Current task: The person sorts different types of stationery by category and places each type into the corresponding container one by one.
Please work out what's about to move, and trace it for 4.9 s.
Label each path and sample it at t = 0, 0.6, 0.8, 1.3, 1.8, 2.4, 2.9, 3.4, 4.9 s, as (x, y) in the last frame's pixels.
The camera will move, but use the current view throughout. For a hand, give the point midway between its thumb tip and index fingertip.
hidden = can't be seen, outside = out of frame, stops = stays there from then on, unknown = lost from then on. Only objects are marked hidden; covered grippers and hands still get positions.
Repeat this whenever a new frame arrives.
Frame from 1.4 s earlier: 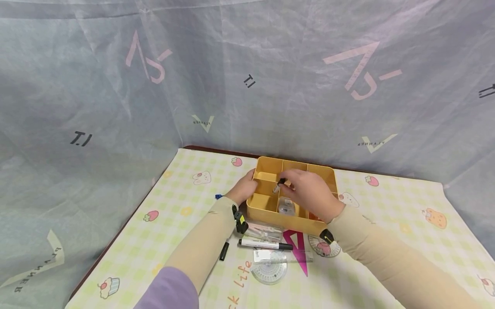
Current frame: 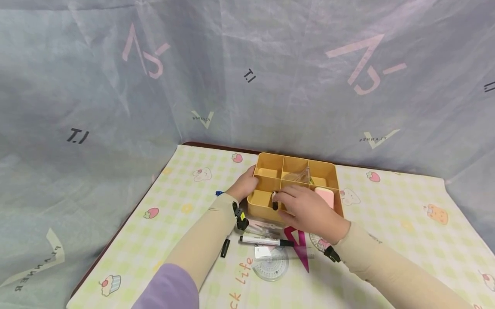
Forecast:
white marker with black cap: (266, 241) (266, 242) (266, 242) (273, 233) (278, 193) (275, 191) (269, 199) stops
right hand: (278, 210) (288, 247) (288, 250) (289, 228) (291, 191) (280, 190) (270, 201) (267, 210) (299, 255)

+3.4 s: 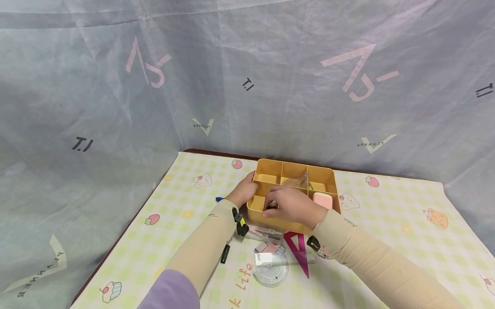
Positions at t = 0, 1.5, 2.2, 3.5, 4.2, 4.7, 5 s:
clear straight ruler: (284, 259) (284, 259) (285, 242) (304, 179) (300, 182) hidden hidden
right hand: (266, 214) (299, 260) (306, 247) (317, 176) (322, 177) (337, 233) (335, 255)

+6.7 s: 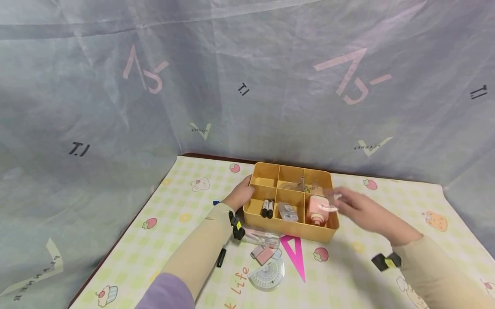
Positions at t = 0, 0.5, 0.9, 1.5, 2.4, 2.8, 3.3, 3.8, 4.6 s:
clear semicircular protractor: (326, 199) (307, 180) (302, 182) (300, 183) stops
pink triangle set square: (295, 252) (295, 252) (295, 252) (295, 252) (295, 252) (293, 251) (304, 264) stops
right hand: (330, 200) (314, 173) (307, 176) (306, 176) (298, 245) (291, 259) (303, 275) (307, 271) (308, 269)

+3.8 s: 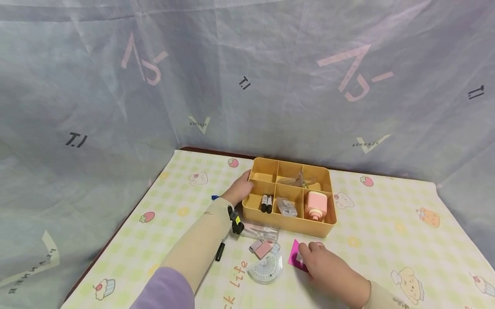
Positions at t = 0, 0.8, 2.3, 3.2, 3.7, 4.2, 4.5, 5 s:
pink triangle set square: (299, 259) (298, 258) (300, 178) (293, 182) stops
left hand: (253, 177) (253, 177) (254, 177) (254, 177) (254, 177) (254, 177) (254, 177) (238, 183)
right hand: (306, 266) (306, 264) (306, 177) (302, 188) (311, 167) (344, 173) (330, 182) (331, 181)

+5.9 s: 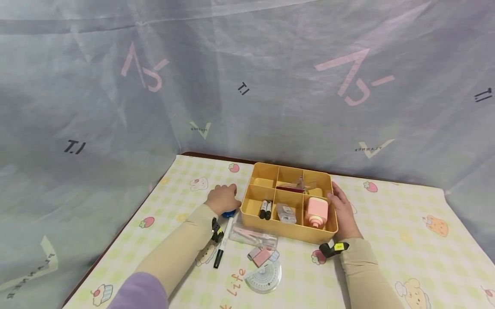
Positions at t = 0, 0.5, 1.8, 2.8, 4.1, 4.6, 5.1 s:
blue correction tape: (228, 214) (228, 214) (228, 214) (219, 199) (322, 172) (322, 185) (322, 191)
left hand: (237, 198) (243, 169) (238, 176) (215, 201) (323, 173) (323, 185) (322, 189)

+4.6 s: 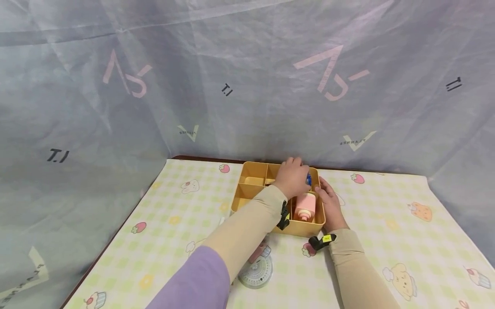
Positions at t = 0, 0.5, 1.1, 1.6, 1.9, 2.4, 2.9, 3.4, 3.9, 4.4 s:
slim white pen with black cap: (215, 241) (215, 241) (215, 241) (215, 241) (215, 241) (215, 242) (218, 213) (214, 213) (225, 182) (244, 201)
left hand: (310, 179) (308, 184) (298, 169) (244, 155) (226, 191) (219, 221) (224, 202) (218, 203) (226, 183) (241, 196)

